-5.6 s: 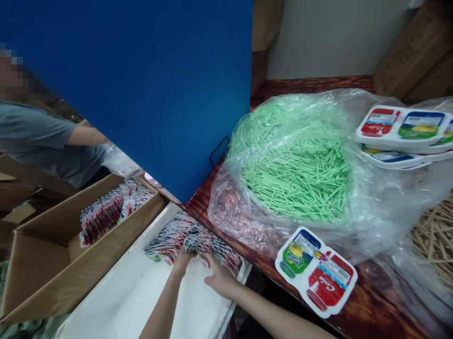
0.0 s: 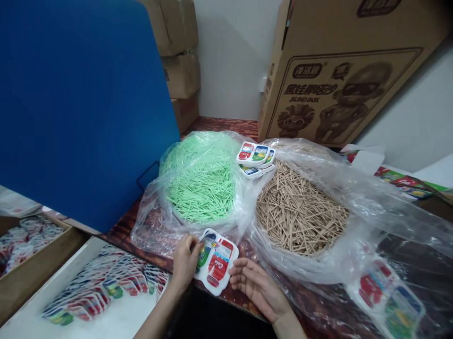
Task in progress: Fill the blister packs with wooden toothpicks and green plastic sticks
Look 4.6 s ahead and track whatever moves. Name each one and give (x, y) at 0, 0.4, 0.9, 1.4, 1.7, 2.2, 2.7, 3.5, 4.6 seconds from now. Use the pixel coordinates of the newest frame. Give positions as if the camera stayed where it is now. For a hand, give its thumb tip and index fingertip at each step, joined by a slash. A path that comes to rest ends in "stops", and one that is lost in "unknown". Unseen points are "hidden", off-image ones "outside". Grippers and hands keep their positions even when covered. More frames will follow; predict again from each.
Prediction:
red and green soda-print pouch: (214, 261) (210, 260) (204, 257) (217, 264) (220, 270) (219, 271) (205, 263) (197, 265) (197, 261)
left hand: (201, 242)/(199, 249) (199, 241)/(197, 249) (193, 237)/(196, 236) (205, 243)/(203, 249) (213, 252)/(208, 255) (212, 258)/(215, 265) (194, 246)/(196, 256) (187, 247)/(187, 259) (188, 245)/(191, 250)
right hand: (244, 270)/(237, 266) (244, 270)/(236, 266) (244, 269)/(237, 265) (236, 260)/(234, 251) (233, 256)/(238, 268) (228, 257)/(233, 269) (222, 212)/(220, 215) (199, 213)/(200, 210) (215, 194)/(214, 194)

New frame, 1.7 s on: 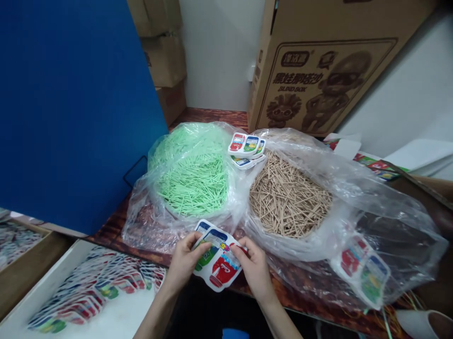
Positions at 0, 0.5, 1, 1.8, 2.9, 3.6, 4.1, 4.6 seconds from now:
red and green soda-print pouch: (217, 260) (217, 260) (203, 254) (194, 257) (194, 254) (192, 257) (194, 257) (192, 253)
small bunch of green plastic sticks: hidden hidden hidden hidden hidden (206, 179) (209, 176) (229, 216)
left hand: (210, 243)/(205, 246) (209, 249)/(212, 255) (190, 240)/(192, 249) (183, 241)/(184, 252) (184, 239)/(187, 244) (182, 241)/(184, 248) (182, 242)/(185, 247) (181, 239)/(182, 244)
right hand: (230, 245)/(235, 256) (225, 246)/(230, 257) (217, 203)/(215, 207) (193, 207)/(193, 203) (208, 187)/(207, 187) (207, 178)/(204, 179) (208, 172)/(207, 175) (226, 222)/(223, 225)

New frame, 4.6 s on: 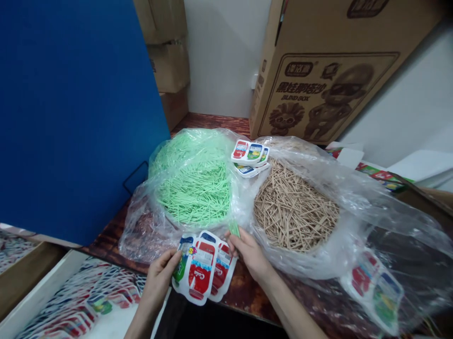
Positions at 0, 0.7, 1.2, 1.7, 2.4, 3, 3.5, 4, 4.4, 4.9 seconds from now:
red and green soda-print pouch: (194, 269) (209, 268) outside (243, 298) (213, 274) (215, 270) (219, 269) (206, 267) (207, 267) (210, 264)
small bunch of green plastic sticks: (234, 230) (257, 271) (250, 264) (252, 255) (255, 268) stops
left hand: (184, 255)/(184, 258) (200, 255)/(197, 254) (254, 301)/(255, 310) (233, 268)/(230, 275) (207, 259)/(203, 261) (209, 256)/(205, 256) (212, 258)/(209, 258) (195, 257)/(194, 253) (196, 256)/(196, 252) (201, 254)/(199, 252)
right hand: (231, 237)/(228, 239) (249, 266)/(244, 266) (242, 261)/(241, 270) (245, 257)/(242, 257) (249, 269)/(244, 272) stops

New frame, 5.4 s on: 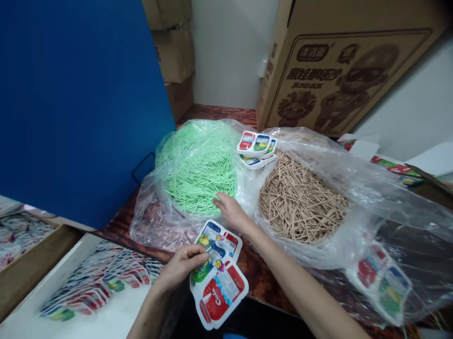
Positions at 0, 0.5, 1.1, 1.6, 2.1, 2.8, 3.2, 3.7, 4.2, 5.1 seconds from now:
red and green soda-print pouch: (216, 287) (217, 266) (250, 265) (262, 266) (258, 260) (256, 269) (256, 273) stops
small bunch of green plastic sticks: hidden hidden (259, 207) (274, 221) hidden hidden hidden hidden hidden hidden
left hand: (211, 258)/(207, 264) (207, 239)/(208, 244) (236, 242)/(235, 247) (247, 244)/(246, 247) (241, 241)/(242, 235) (257, 263)/(251, 268) (260, 266)/(256, 262) (260, 267)/(254, 261) (266, 266)/(259, 266) (261, 265)/(256, 267)
right hand: (215, 204)/(214, 207) (212, 190)/(208, 193) (257, 196)/(258, 195) (269, 215)/(267, 216) (258, 243)/(250, 236) (268, 254)/(271, 264) (265, 254)/(274, 272) (262, 260)/(280, 275) (269, 256)/(283, 275) (265, 265)/(270, 274)

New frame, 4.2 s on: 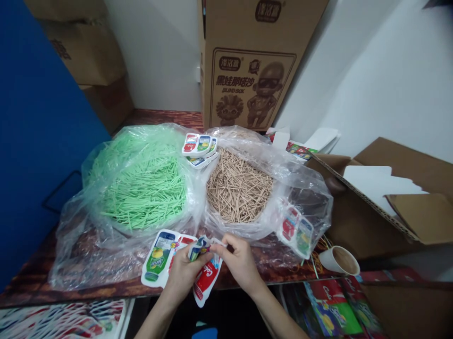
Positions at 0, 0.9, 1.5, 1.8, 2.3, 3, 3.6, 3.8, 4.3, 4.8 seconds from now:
red and green soda-print pouch: (205, 269) (204, 268) (190, 265) (180, 269) (182, 265) (179, 263) (179, 263) (178, 263) stops
small bunch of wooden toothpicks: hidden hidden hidden hidden (236, 183) (245, 183) (218, 241) (217, 248) (215, 252) (213, 252)
left hand: (212, 255)/(208, 257) (208, 256)/(205, 260) (195, 254)/(192, 257) (185, 255)/(183, 255) (188, 252)/(186, 252) (183, 253)/(181, 252) (181, 252)/(179, 250) stops
right hand: (212, 245)/(226, 257) (210, 255)/(216, 260) (241, 215)/(229, 212) (235, 209)/(230, 211) (235, 175)/(233, 180) (241, 181)/(242, 185) (212, 241)/(207, 245) (212, 249)/(206, 251) (210, 251)/(204, 254) (208, 252)/(202, 256)

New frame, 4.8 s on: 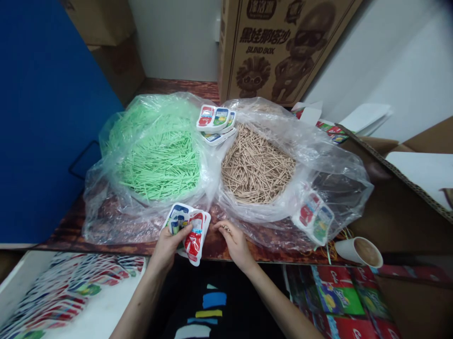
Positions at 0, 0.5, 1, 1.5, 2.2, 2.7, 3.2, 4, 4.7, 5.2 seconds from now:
red and green soda-print pouch: (190, 235) (192, 232) (192, 231) (192, 234) (192, 234) (193, 236) (190, 234) (214, 241) (212, 236) (209, 225)
small bunch of wooden toothpicks: (226, 229) (225, 229) (256, 201) (245, 207) (232, 216) (234, 229) (233, 229) (243, 214) (226, 220) hidden
left hand: (194, 227)/(191, 225) (195, 224)/(191, 220) (195, 223)/(192, 222) (196, 227)/(193, 221) (194, 226)/(192, 223) (197, 228)/(194, 223) (194, 226)/(192, 222) (219, 235)/(216, 236) (214, 232)/(212, 231) (208, 228)/(206, 232)
right hand: (221, 228)/(214, 231) (221, 227)/(215, 231) (252, 199)/(248, 201) (258, 201)/(253, 203) (228, 218)/(226, 215) (228, 228)/(222, 232) (227, 229)/(220, 233) (247, 204)/(241, 208) (221, 224)/(215, 217) (239, 198)/(233, 200)

